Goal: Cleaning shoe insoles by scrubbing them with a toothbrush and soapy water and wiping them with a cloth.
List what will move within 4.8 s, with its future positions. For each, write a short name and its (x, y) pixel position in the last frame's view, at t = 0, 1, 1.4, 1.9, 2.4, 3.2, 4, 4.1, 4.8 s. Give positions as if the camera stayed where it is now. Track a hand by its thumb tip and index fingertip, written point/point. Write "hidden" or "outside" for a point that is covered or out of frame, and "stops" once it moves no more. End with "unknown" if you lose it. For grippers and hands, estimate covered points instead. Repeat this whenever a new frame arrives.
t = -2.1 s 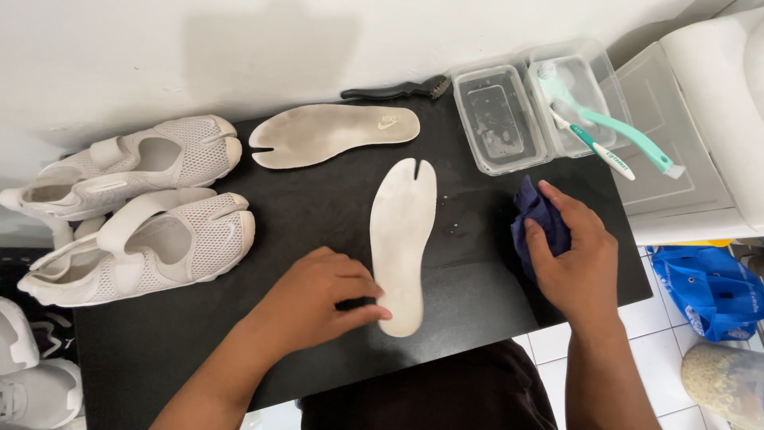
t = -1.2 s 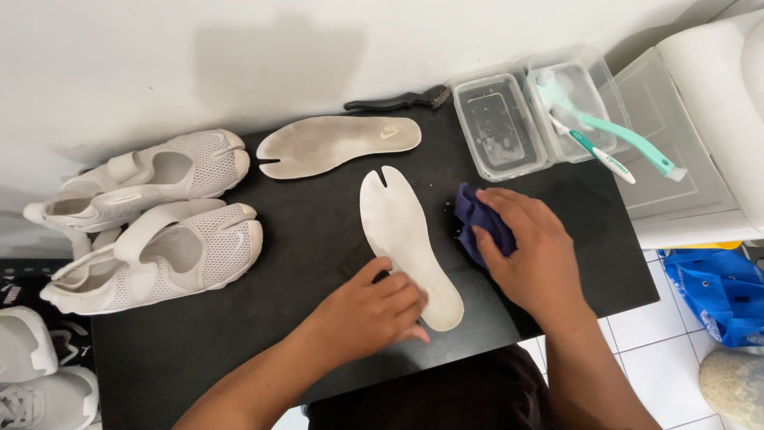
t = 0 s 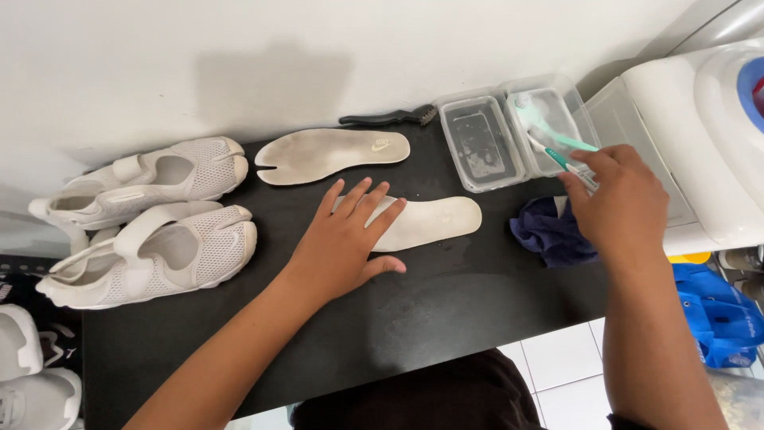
white split-toe insole: (402, 223) (389, 240) stops
white and green toothbrush: (563, 162) (575, 190) (574, 198) (575, 195) (510, 195) (513, 200) (470, 244) (462, 251) (442, 260)
left hand: (406, 268)/(402, 202) (377, 278)/(358, 209) (374, 274)/(358, 207) (374, 276)/(359, 209) (370, 283)/(359, 211) (371, 285)/(360, 213) (382, 284)/(381, 237) stops
right hand: (565, 176)/(575, 157) (594, 203)/(589, 214) (573, 208)/(584, 201) (582, 207)/(588, 201) (523, 207)/(522, 217) (519, 215)/(525, 214) (484, 259)/(478, 252) (469, 264)/(463, 251) (453, 284)/(445, 257)

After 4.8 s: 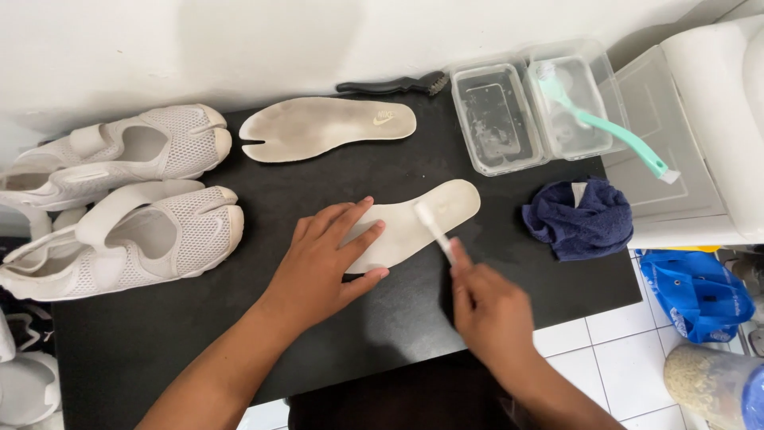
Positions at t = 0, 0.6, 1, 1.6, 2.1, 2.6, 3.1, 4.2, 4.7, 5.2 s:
white and green toothbrush: (449, 251) (438, 256) (452, 228) (479, 222) (462, 225) (463, 236) (468, 243) (499, 228) (476, 216) (467, 223)
right hand: (459, 276)/(451, 247) (453, 275)/(446, 251) (471, 259)/(450, 226) (485, 249)/(472, 217) (475, 254)/(463, 231) (469, 263)/(456, 241) (479, 275)/(464, 240) (510, 250)/(499, 225) (484, 241)/(472, 216) (471, 248)/(460, 223)

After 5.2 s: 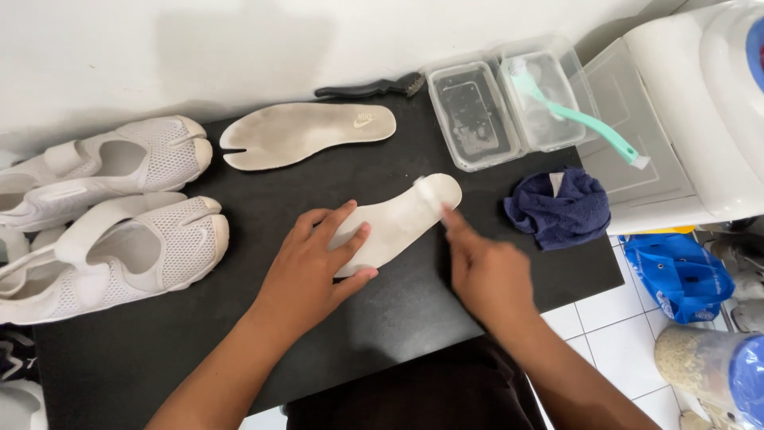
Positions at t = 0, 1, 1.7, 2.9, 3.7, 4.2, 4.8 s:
white and green toothbrush: (450, 219) (462, 246) (508, 231) (436, 234) (426, 255) (431, 262) (418, 252)
right hand: (456, 243)/(444, 220) (473, 272)/(463, 257) (518, 250)/(507, 238) (448, 259)/(438, 258) (443, 283)/(426, 247) (447, 289)/(433, 254) (436, 277)/(416, 239)

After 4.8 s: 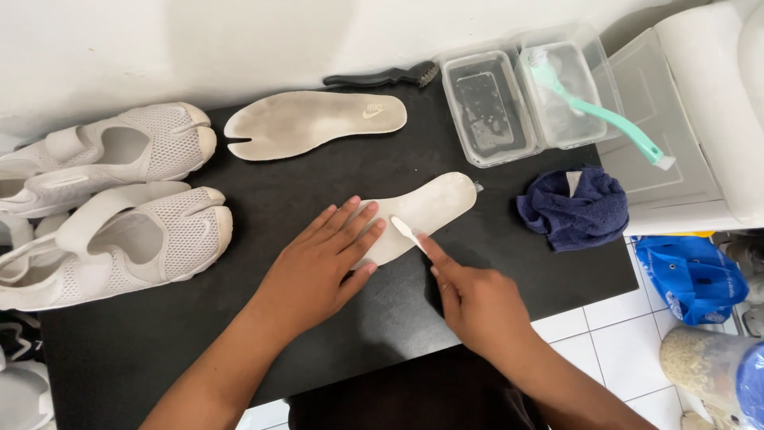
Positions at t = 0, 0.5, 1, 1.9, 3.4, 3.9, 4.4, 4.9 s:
white and green toothbrush: (426, 250) (459, 218) (466, 237) (484, 230) (426, 233) (443, 241) (428, 249) (435, 234)
right hand: (443, 276)/(423, 236) (465, 246)/(456, 213) (479, 264)/(469, 239) (492, 252)/(487, 226) (440, 258)/(424, 227) (455, 270)/(444, 237) (443, 278)/(428, 244) (447, 254)/(431, 227)

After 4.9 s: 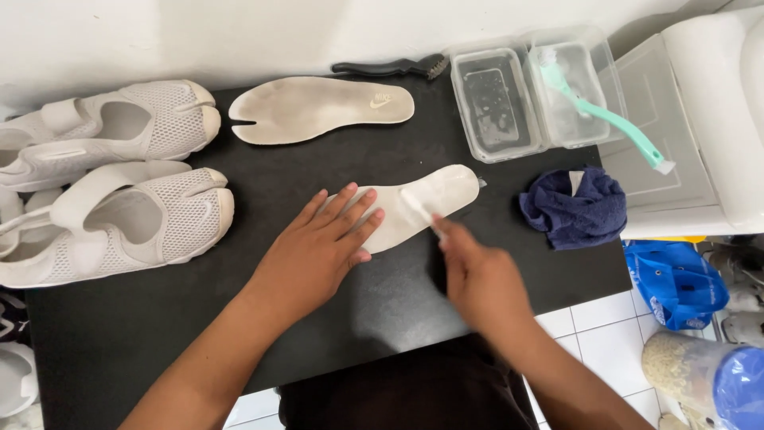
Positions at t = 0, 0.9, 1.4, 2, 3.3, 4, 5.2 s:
white and green toothbrush: (437, 228) (447, 247) (457, 231) (504, 217) (448, 236) (482, 228) (466, 249)
right hand: (448, 248)/(433, 221) (459, 271)/(448, 242) (468, 254)/(457, 226) (507, 232)/(500, 208) (457, 259)/(449, 230) (488, 241)/(480, 221) (473, 267)/(465, 243)

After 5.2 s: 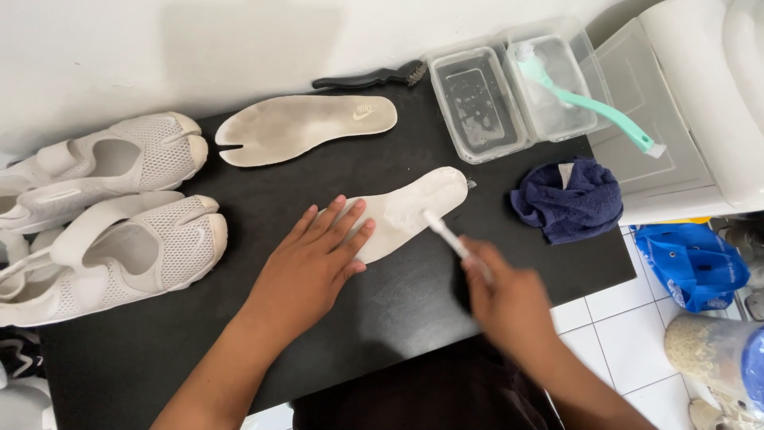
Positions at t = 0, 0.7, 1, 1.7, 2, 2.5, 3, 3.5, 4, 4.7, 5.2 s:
dark blue cloth: (567, 199) (567, 199) (567, 199) (567, 199) (567, 199) (567, 199) (567, 199) (557, 198) (434, 225) (495, 239) (397, 222)
white and green toothbrush: (462, 251) (441, 221) (427, 233) (457, 237) (430, 246) (603, 145) (582, 127) (574, 127) stops
left hand: (360, 264)/(372, 225) (361, 263)/(373, 223) (360, 265)/(372, 223) (361, 263)/(371, 223) (362, 264)/(372, 224) (360, 264)/(370, 224) (359, 270)/(369, 233) (358, 273)/(367, 233) (357, 273)/(368, 232) (356, 272)/(368, 235) (357, 272)/(361, 241)
right hand: (470, 269)/(461, 245) (444, 236)/(454, 240) (431, 246)/(443, 254) (461, 254)/(472, 257) (434, 261)/(451, 270) (609, 161)/(600, 130) (595, 118)/(608, 118) (537, 214)/(573, 189) (412, 252)/(406, 215) (522, 250)/(524, 203) (377, 262)/(366, 219)

